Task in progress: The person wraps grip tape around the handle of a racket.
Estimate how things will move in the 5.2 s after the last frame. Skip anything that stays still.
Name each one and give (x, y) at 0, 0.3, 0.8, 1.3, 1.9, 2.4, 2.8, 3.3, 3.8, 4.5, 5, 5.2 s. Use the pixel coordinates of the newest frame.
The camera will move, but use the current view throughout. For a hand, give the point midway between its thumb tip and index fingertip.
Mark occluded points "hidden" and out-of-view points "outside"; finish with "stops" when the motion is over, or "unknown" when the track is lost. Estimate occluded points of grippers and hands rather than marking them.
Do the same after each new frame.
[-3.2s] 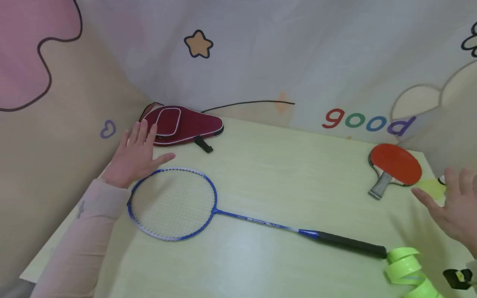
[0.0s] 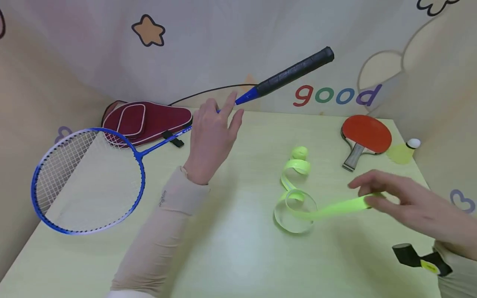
blue badminton racket: (179, 134) (176, 128) (165, 125) (177, 127) (181, 127) (183, 129) (184, 130) (186, 133) (210, 104) (204, 109) (197, 118) (196, 116)
neon yellow-green grip tape: (298, 201) (319, 206) (328, 210) (316, 183) (305, 160) (309, 168) (296, 143) (296, 142) (330, 138) (318, 131) (315, 134) (314, 134)
left hand: (244, 107) (247, 112) (238, 111) (251, 109) (255, 117) (259, 120) (260, 122) (268, 131) (301, 167) (307, 112) (303, 108) (300, 109)
right hand: (354, 187) (327, 160) (319, 142) (320, 121) (304, 126) (310, 134) (296, 128) (298, 117) (331, 119) (318, 116) (315, 121) (314, 121)

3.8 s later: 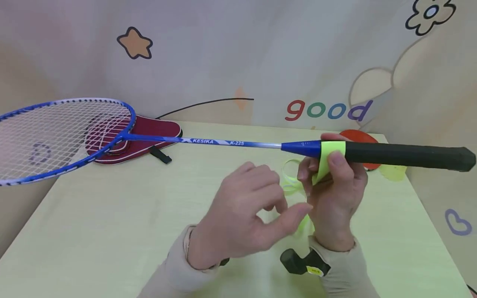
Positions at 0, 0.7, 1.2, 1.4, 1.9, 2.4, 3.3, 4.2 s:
blue badminton racket: (187, 141) (179, 147) (170, 157) (170, 155) (163, 154) (162, 158) (162, 143) (171, 144)
neon yellow-green grip tape: (323, 165) (310, 156) (307, 158) (306, 158) (302, 146) (303, 146) (310, 153) (314, 162)
left hand: (292, 198) (299, 136) (294, 133) (292, 134) (283, 133) (285, 137) (291, 144) (294, 136)
right hand: (324, 145) (311, 140) (307, 145) (306, 145) (296, 142) (293, 148) (303, 149) (319, 149)

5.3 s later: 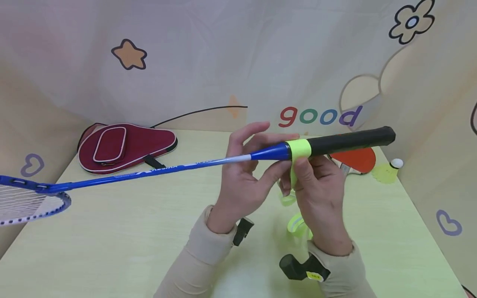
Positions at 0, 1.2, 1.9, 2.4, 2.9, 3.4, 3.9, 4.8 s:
blue badminton racket: (152, 173) (150, 183) (144, 176) (152, 170) (150, 171) (150, 177) (147, 168) (142, 172)
right hand: (293, 155) (293, 164) (285, 164) (294, 155) (296, 156) (297, 156) (293, 157) (291, 158)

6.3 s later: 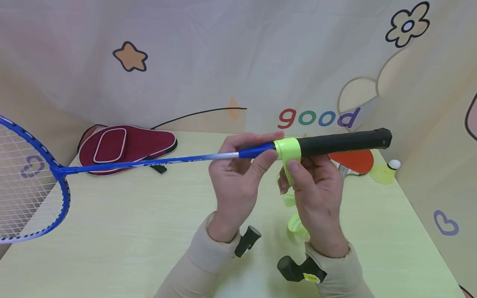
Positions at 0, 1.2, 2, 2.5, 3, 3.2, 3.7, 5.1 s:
blue badminton racket: (142, 163) (136, 161) (141, 149) (143, 155) (142, 154) (140, 153) (140, 154) (146, 154)
left hand: (270, 147) (260, 148) (264, 146) (271, 145) (268, 148) (266, 147) (264, 146) (269, 148)

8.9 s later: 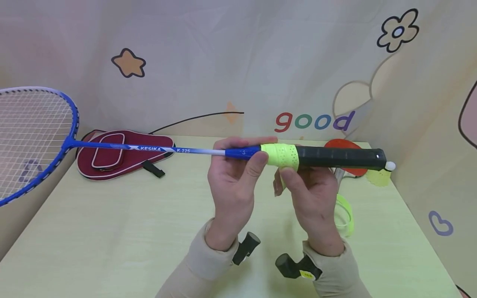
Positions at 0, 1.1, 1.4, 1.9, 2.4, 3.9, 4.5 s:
blue badminton racket: (134, 147) (139, 138) (146, 142) (146, 140) (150, 137) (142, 141) (143, 142)
left hand: (258, 148) (260, 150) (264, 151) stops
right hand: (284, 159) (284, 158) (290, 156) (288, 159) (292, 162) (286, 160) (294, 159)

